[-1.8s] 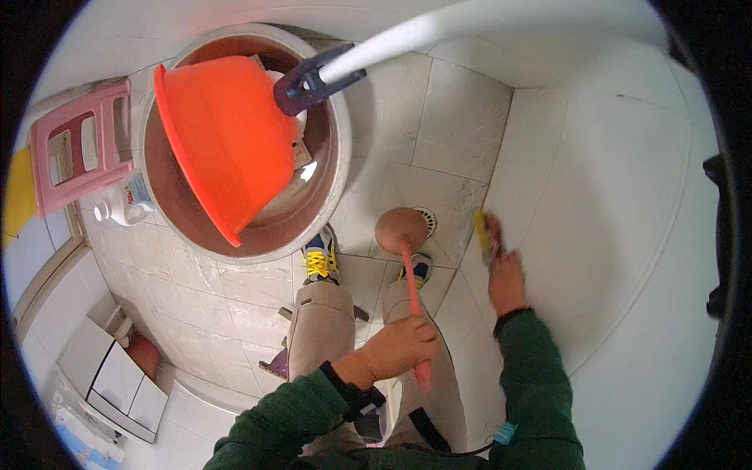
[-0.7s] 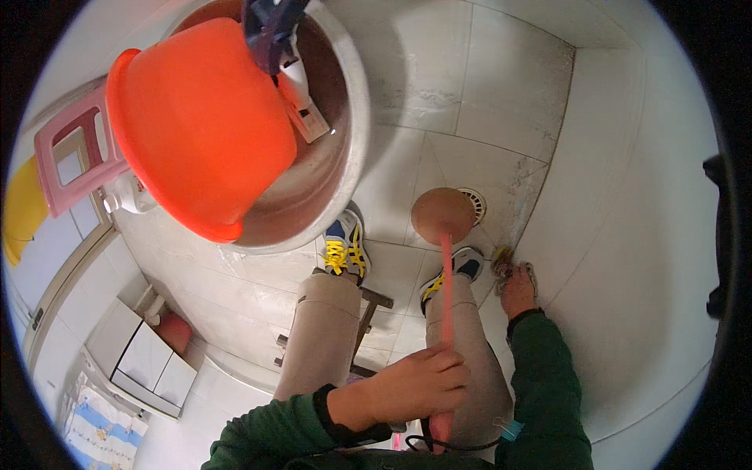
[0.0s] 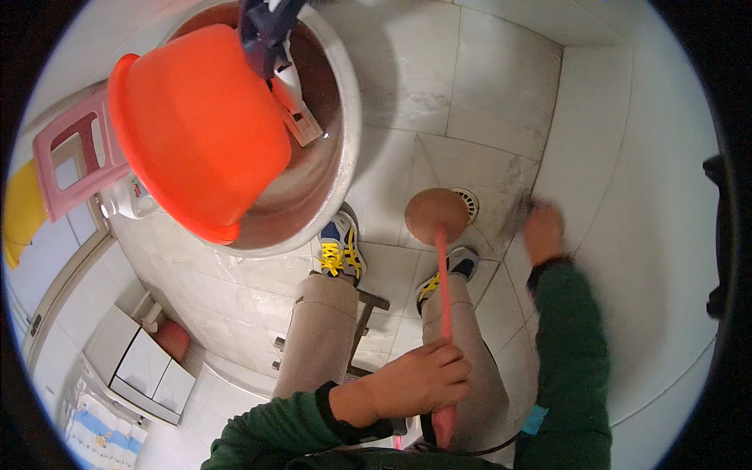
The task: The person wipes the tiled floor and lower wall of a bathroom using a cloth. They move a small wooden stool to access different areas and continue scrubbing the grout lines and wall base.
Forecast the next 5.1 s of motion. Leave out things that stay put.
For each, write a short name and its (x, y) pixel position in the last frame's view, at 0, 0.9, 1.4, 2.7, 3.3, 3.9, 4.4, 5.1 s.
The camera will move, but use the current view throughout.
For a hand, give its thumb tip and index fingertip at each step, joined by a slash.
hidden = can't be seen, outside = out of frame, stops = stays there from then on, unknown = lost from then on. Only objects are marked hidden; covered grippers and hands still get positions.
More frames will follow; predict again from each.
plunger with pink handle: (442, 253) (446, 255) (468, 277) (449, 272) (443, 268) (443, 270) (447, 285) (489, 337)
grey and yellow cleaning cloth: (529, 209) (510, 244) (528, 221) (560, 150) (533, 181) (522, 208) (555, 161) (466, 282)
left hand: (447, 398)/(457, 388) (444, 398)/(455, 387) (434, 391)/(445, 387) (437, 402)/(455, 389) (445, 396)/(457, 386) (445, 397)/(457, 386) (447, 392)/(458, 384) (435, 372)/(456, 365)
right hand: (532, 224)/(535, 211) (508, 282)/(511, 266) (522, 272)/(528, 254) (552, 199)/(557, 178) (525, 222)/(531, 203) (512, 251)/(517, 232) (542, 213)/(546, 189) (471, 295)/(470, 290)

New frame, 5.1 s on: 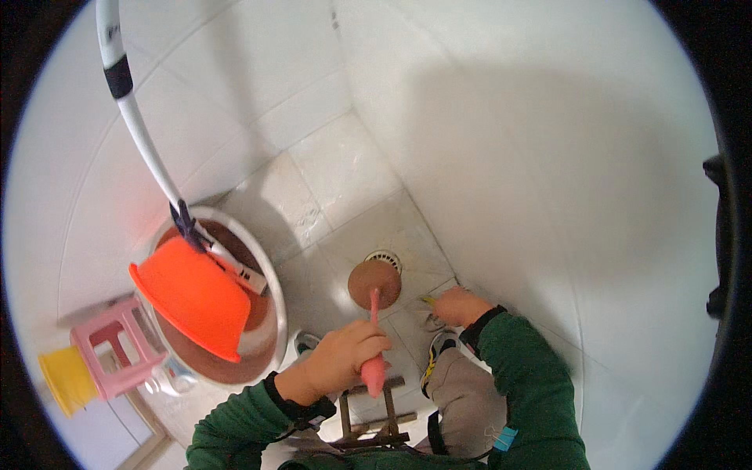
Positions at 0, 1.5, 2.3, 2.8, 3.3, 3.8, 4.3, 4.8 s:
plunger with pink handle: (375, 303) (376, 285) stops
grey and yellow cleaning cloth: (434, 310) (355, 382) (344, 423) (364, 422) (408, 371) (635, 389) (596, 296) (559, 272)
left hand: (386, 367)/(388, 347) (359, 398)/(364, 369) (324, 427)/(322, 400) (356, 423)/(348, 396) (338, 384)/(335, 363) (336, 353)/(336, 338) (335, 358)/(335, 343) (340, 371)/(340, 352)
right hand: (444, 316)/(445, 314) (378, 391)/(351, 378) (359, 440)/(351, 383) (374, 438)/(369, 408) (414, 382)/(422, 357) (600, 413)/(612, 407) (582, 330)/(601, 305) (555, 302)/(569, 276)

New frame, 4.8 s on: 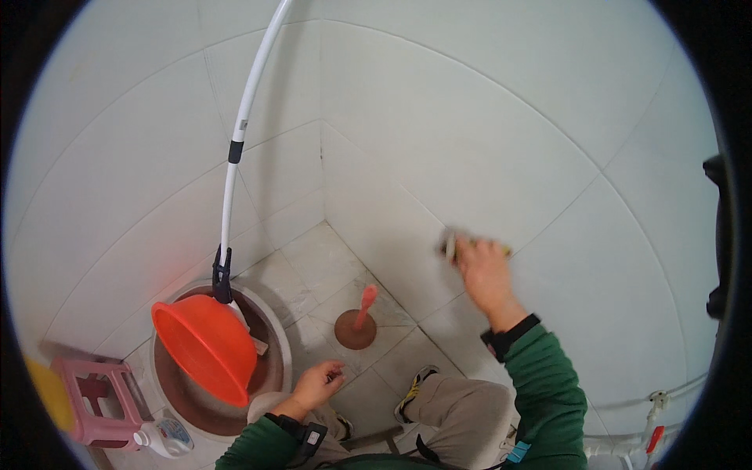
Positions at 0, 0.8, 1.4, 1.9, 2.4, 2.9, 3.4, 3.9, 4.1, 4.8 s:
grey and yellow cleaning cloth: (458, 246) (450, 301) (438, 301) (414, 275) (402, 273) (383, 269) (381, 267) (385, 268) (436, 329) (399, 287)
left hand: (344, 379)/(341, 366) (345, 381)/(341, 368) (343, 388)/(339, 375) (341, 389)/(338, 377) (333, 394)/(329, 382) (322, 405)/(315, 393) (326, 410)/(316, 401) (331, 410)/(321, 400) (337, 414)/(328, 404) (341, 418)/(330, 408)
right hand: (465, 262)/(465, 246) (445, 314)/(442, 299) (433, 314)/(431, 302) (417, 294)/(412, 278) (396, 289)/(395, 279) (384, 284)/(382, 276) (385, 282)/(385, 277) (390, 282)/(389, 277) (433, 337)/(433, 332) (397, 299)/(399, 293)

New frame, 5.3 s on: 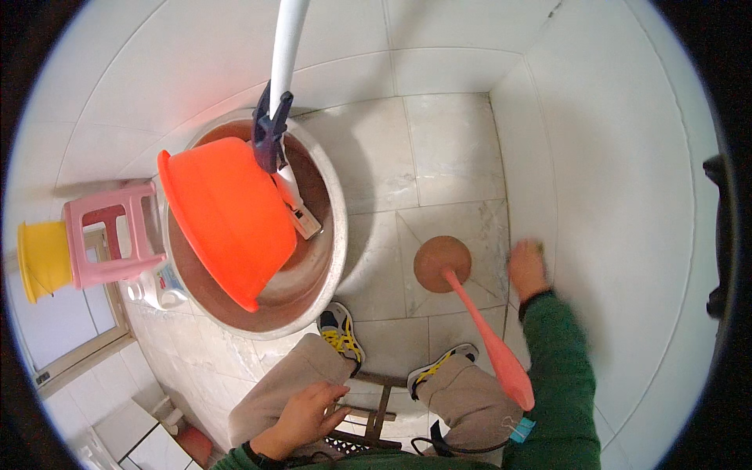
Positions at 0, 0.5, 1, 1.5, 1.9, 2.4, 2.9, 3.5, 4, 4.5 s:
grey and yellow cleaning cloth: (530, 246) (528, 287) (537, 303) (525, 308) (523, 263) (530, 199) (519, 205) (511, 285) (535, 241) (489, 351)
left hand: (348, 410)/(345, 392) (346, 395)/(350, 373) (338, 398)/(342, 379) (344, 396)/(346, 377) (347, 392)/(350, 372) (349, 384)/(351, 363) (349, 377)/(352, 356) (358, 385)/(358, 363) (370, 385)/(376, 365) (376, 414)/(385, 394)
right hand: (514, 261)/(519, 253) (512, 300)/(517, 294) (517, 317)/(522, 311) (506, 317)/(512, 311) (507, 279)/(512, 264) (520, 215)/(523, 201) (506, 218)/(511, 210) (500, 300)/(504, 292) (523, 260)/(527, 245) (488, 363)/(492, 357)

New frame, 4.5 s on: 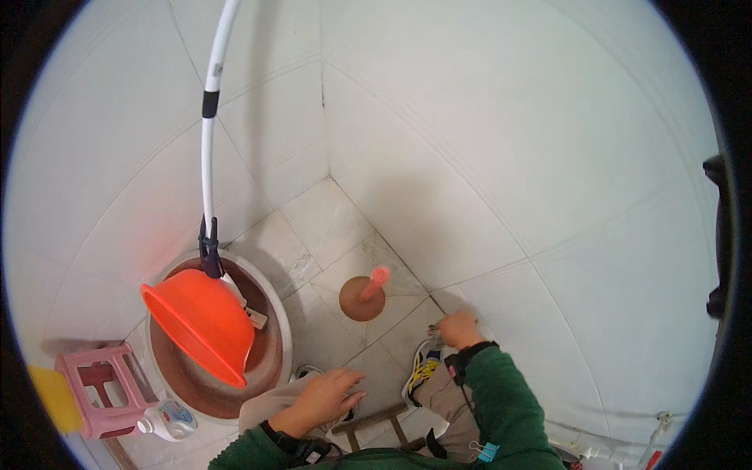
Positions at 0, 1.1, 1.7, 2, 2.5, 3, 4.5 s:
grey and yellow cleaning cloth: (439, 329) (432, 323) (415, 343) (410, 343) (406, 345) (406, 346) (418, 353)
left hand: (363, 395)/(360, 379) (304, 390)/(295, 379) (306, 385)/(298, 380) (306, 387)/(299, 384) (305, 390)/(298, 388) (305, 389)/(296, 389) (313, 383)/(303, 380)
right hand: (446, 336)/(447, 331) (450, 330)/(426, 320) (420, 338)/(407, 340) (415, 338)/(403, 338) (413, 340)/(400, 340) (414, 343)/(401, 342) (425, 344)/(411, 342)

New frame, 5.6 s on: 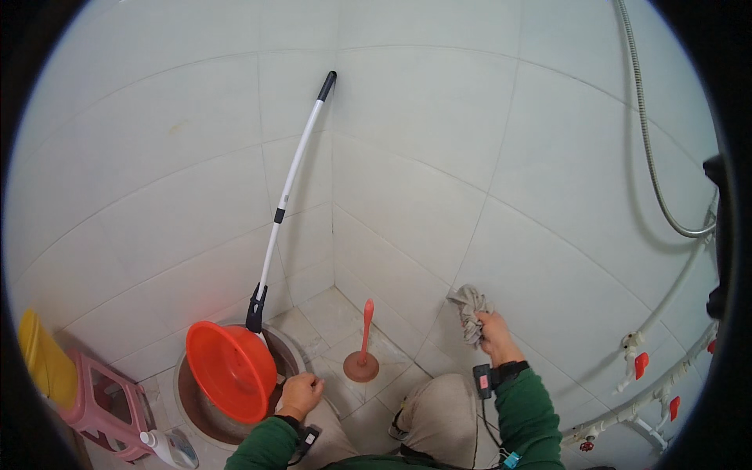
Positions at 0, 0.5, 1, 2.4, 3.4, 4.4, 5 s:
grey and yellow cleaning cloth: (470, 311) (421, 337) (423, 353) (383, 314) (463, 388) (423, 368) (452, 392)
left hand: (323, 382)/(316, 384) (278, 408)/(274, 404) (255, 434)/(255, 429) (264, 418)/(262, 414) (261, 429)/(260, 424) (262, 424)/(259, 423) (264, 421)/(262, 419)
right hand: (473, 313)/(466, 309) (430, 343)/(428, 334) (423, 362)/(418, 357) (385, 327)/(384, 323) (457, 395)/(454, 390) (423, 376)/(421, 372) (448, 400)/(449, 395)

